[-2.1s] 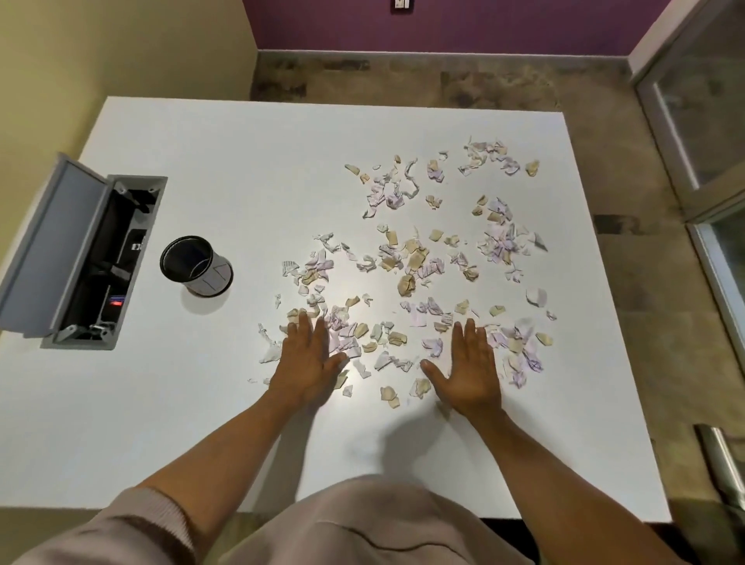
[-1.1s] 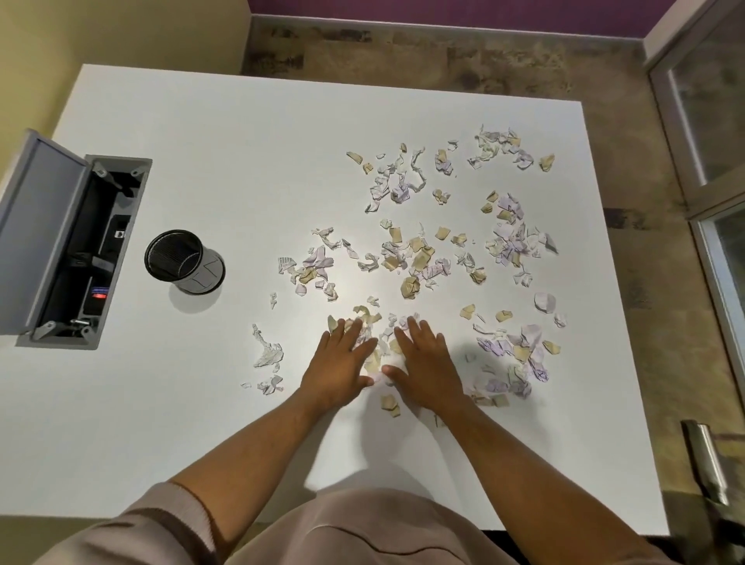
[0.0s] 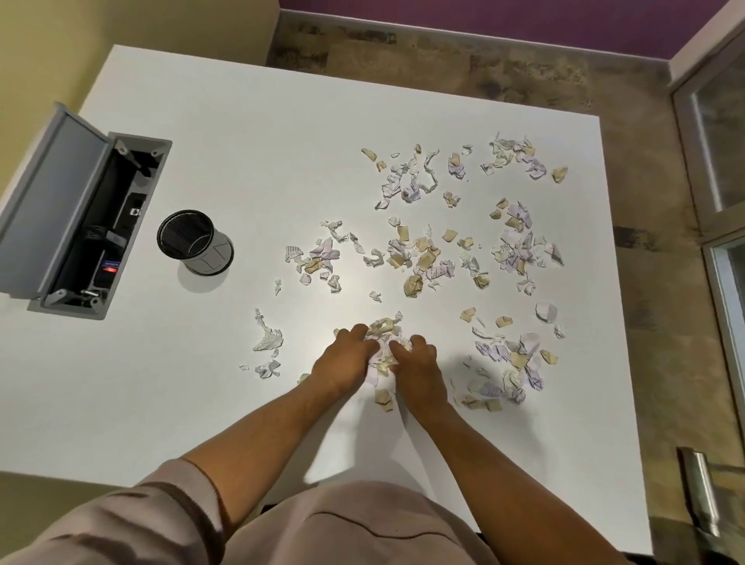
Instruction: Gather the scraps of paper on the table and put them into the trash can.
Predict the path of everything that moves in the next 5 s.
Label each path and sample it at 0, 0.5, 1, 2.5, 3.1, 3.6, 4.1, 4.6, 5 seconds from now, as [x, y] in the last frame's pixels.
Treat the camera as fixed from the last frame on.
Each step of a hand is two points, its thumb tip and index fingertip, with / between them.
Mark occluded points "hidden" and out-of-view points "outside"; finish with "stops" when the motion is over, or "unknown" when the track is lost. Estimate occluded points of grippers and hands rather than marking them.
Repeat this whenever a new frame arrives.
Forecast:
bunch of paper scraps: [368, 347] [365, 347] [322, 324] [204, 245] [197, 246] stops
bunch of paper scraps: [398, 347] [409, 346] [367, 312] [223, 244] [180, 232] [191, 241] [198, 240] stops
left hand: [370, 358]/[370, 358] [360, 353]/[367, 347] [324, 331]/[325, 317] [176, 228]/[191, 214] [155, 235]/[166, 225] [153, 230]/[164, 223] [202, 268]/[212, 265] [264, 309]/[239, 282] [293, 326]/[278, 295]
right hand: [402, 364]/[393, 344] [407, 352]/[407, 347] [360, 326]/[360, 319] [211, 255]/[211, 244] [181, 228]/[177, 229] [196, 227]/[181, 220] [281, 259]/[279, 249] [373, 319]/[402, 305] [368, 335]/[389, 314]

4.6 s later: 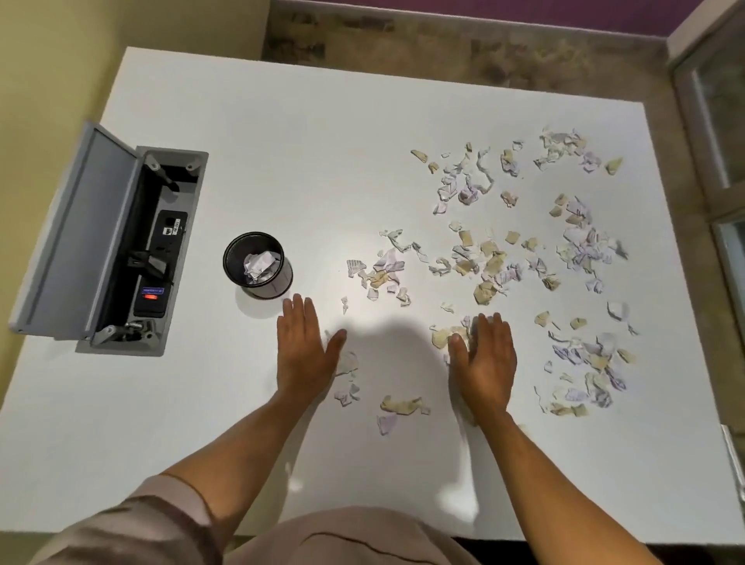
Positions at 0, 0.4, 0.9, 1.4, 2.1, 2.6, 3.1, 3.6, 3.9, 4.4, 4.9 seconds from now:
bunch of paper scraps: [382, 271] [382, 271] [392, 265] [418, 270] [423, 318] [421, 336] [430, 332] [403, 331] [359, 309] [239, 254] [259, 261]
bunch of paper scraps: [487, 264] [487, 264] [497, 266] [464, 270] [449, 320] [446, 333] [445, 338] [452, 329] [411, 315] [367, 307] [352, 305]
left hand: [340, 331]/[305, 303] [372, 347]/[347, 313] [401, 261]/[370, 230] [426, 278]/[415, 248] [438, 339]/[437, 298] [427, 360]/[436, 321] [422, 336]/[426, 344] [410, 330]/[408, 318] [369, 310]/[366, 296] [262, 247]/[255, 236] [262, 265]/[266, 268]
right hand: [461, 335]/[483, 316] [451, 350]/[465, 325] [503, 283]/[528, 268] [470, 269]/[472, 248] [437, 338]/[453, 296] [440, 351]/[444, 320] [450, 347]/[445, 350] [443, 332]/[440, 329] [404, 316]/[407, 301] [357, 311]/[363, 298] [338, 314]/[339, 298]

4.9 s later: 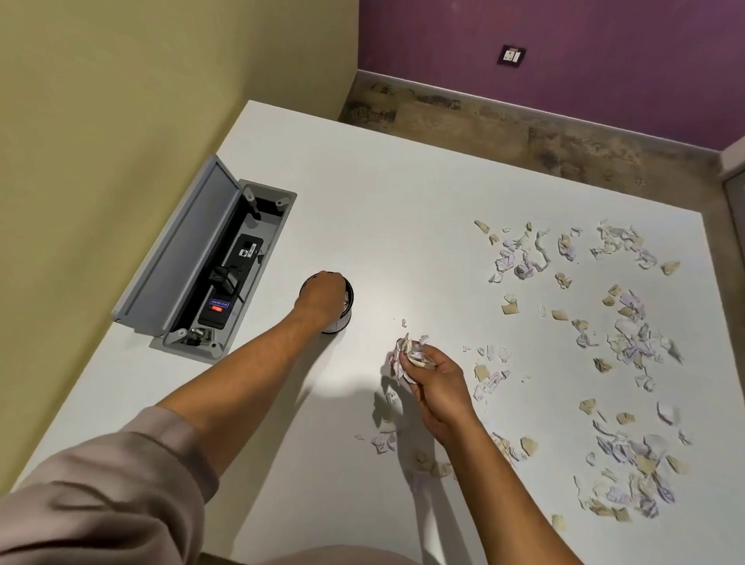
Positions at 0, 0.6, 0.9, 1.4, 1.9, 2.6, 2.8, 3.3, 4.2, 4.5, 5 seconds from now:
bunch of paper scraps: [340, 299] [321, 302] [321, 302] hidden hidden hidden hidden hidden hidden hidden hidden
bunch of paper scraps: [410, 355] [373, 311] [331, 291] [316, 304] [316, 304] [319, 305] [329, 299] stops
bunch of paper scraps: hidden hidden hidden hidden hidden hidden hidden [408, 408] [470, 413] [464, 409] [471, 402]
bunch of paper scraps: [637, 461] [637, 461] [637, 461] [637, 461] [637, 461] [637, 461] [637, 461] [637, 461] [637, 461] [631, 462] [591, 434]
left hand: [330, 301]/[333, 305] [315, 281]/[325, 271] [295, 284]/[302, 273] [296, 289]/[305, 282] [295, 288]/[301, 282] [300, 284]/[298, 280] [301, 294]/[305, 291] [396, 433]/[372, 392] [488, 447]/[474, 409] [439, 374]/[409, 347] [486, 390]/[470, 355]
right hand: [399, 361]/[401, 346] [358, 318]/[363, 301] [334, 295]/[330, 282] [318, 302]/[318, 305] [317, 300]/[316, 306] [329, 298]/[318, 294] [372, 304]/[359, 292] [507, 435]/[520, 413] [538, 457]/[559, 435] [640, 483]/[664, 480] [598, 452]/[615, 430]

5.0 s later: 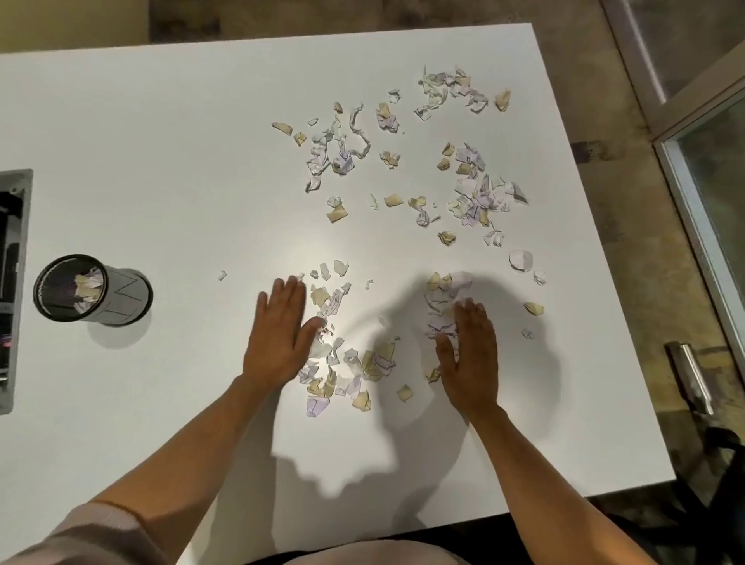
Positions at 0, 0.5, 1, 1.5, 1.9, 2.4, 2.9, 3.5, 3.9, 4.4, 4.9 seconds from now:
bunch of paper scraps: [317, 332] [307, 333] [345, 353] [337, 353] [335, 356] [304, 361] [187, 350] [57, 293] [83, 282] [42, 300] hidden
bunch of paper scraps: [448, 312] [435, 309] [392, 349] [398, 355] [394, 346] [397, 337] [290, 324] [143, 303] [136, 296] [78, 267] [74, 301]
left hand: [315, 316]/[299, 284] [281, 275]/[252, 258] [358, 351]/[360, 318] [362, 397]/[346, 345] [332, 380]/[336, 388] [311, 370]/[314, 357] [211, 352]/[199, 335] [73, 300]/[67, 283] [75, 290]/[97, 269] [30, 281]/[36, 267] [45, 292]/[46, 284]
right hand: [444, 331]/[463, 301] [432, 304]/[450, 272] [395, 352]/[398, 316] [386, 382]/[408, 333] [408, 378]/[395, 370] [387, 344]/[391, 336] [277, 335]/[277, 327] [119, 315]/[120, 310] [113, 307]/[110, 304] [52, 277]/[53, 270] [52, 295]/[64, 301]

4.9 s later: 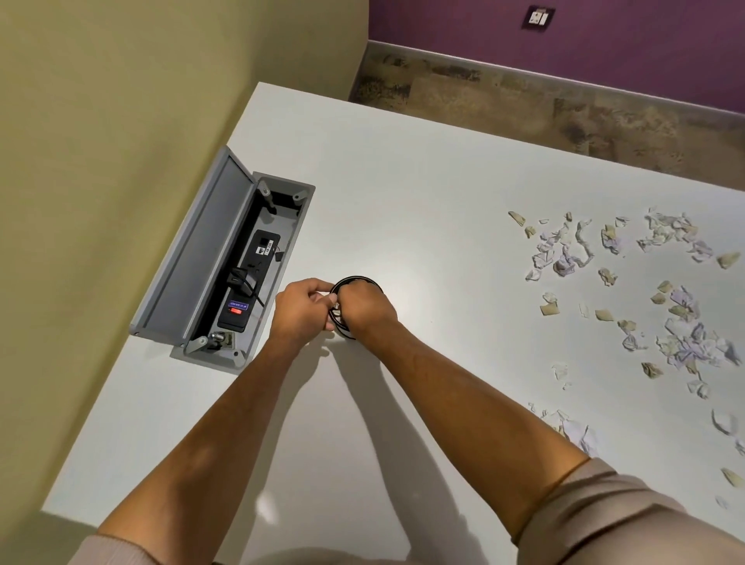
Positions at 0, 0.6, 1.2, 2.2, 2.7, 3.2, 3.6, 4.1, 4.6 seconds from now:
bunch of paper scraps: [342, 311] [339, 308] [339, 309] [357, 305] stops
bunch of paper scraps: [570, 441] [570, 441] [570, 441] [570, 441] [570, 441] [583, 462] stops
left hand: [330, 297]/[335, 292] [328, 294]/[332, 289] [327, 297]/[333, 291] [462, 399]/[459, 376] [508, 486]/[467, 426] [564, 468]/[540, 422] [557, 433]/[531, 390] [557, 437]/[531, 390] [550, 433]/[530, 391]
right hand: [342, 304]/[343, 310] [345, 303]/[346, 303] [342, 304]/[342, 311] [547, 416]/[551, 393] [605, 526]/[647, 518] [615, 484]/[632, 459] [715, 479]/outside [732, 441]/outside [619, 437]/[619, 403]

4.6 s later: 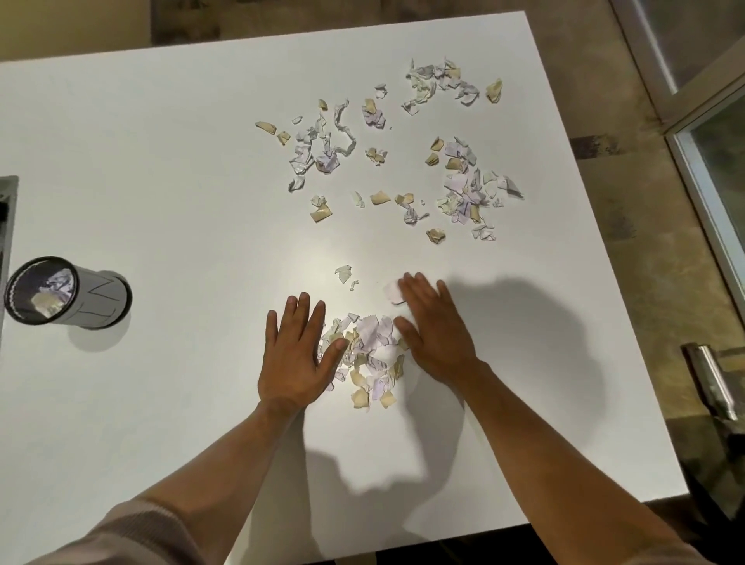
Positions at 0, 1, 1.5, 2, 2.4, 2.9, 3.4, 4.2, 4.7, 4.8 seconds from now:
bunch of paper scraps: [346, 350] [345, 356] [338, 369] [339, 390] [330, 394] [295, 395] [68, 433] outside outside outside
bunch of paper scraps: [382, 347] [375, 359] [375, 362] [372, 372] [373, 366] [381, 368] [303, 343] [109, 314] [84, 289] [75, 286]
left hand: [338, 340]/[318, 305] [357, 339]/[365, 309] [358, 404]/[336, 322] [346, 395]/[351, 381] [332, 386]/[343, 388] [323, 366]/[323, 361] [217, 350]/[211, 346] [37, 288]/[50, 277] [58, 293]/[72, 286] [49, 293]/[68, 277]
right hand: [399, 315]/[404, 281] [376, 348]/[372, 317] [364, 404]/[380, 330] [385, 404]/[370, 386] [378, 383]/[372, 369] [372, 369]/[368, 361] [293, 351]/[288, 334] [88, 322]/[84, 302] [62, 293]/[61, 277] [55, 291]/[49, 273]

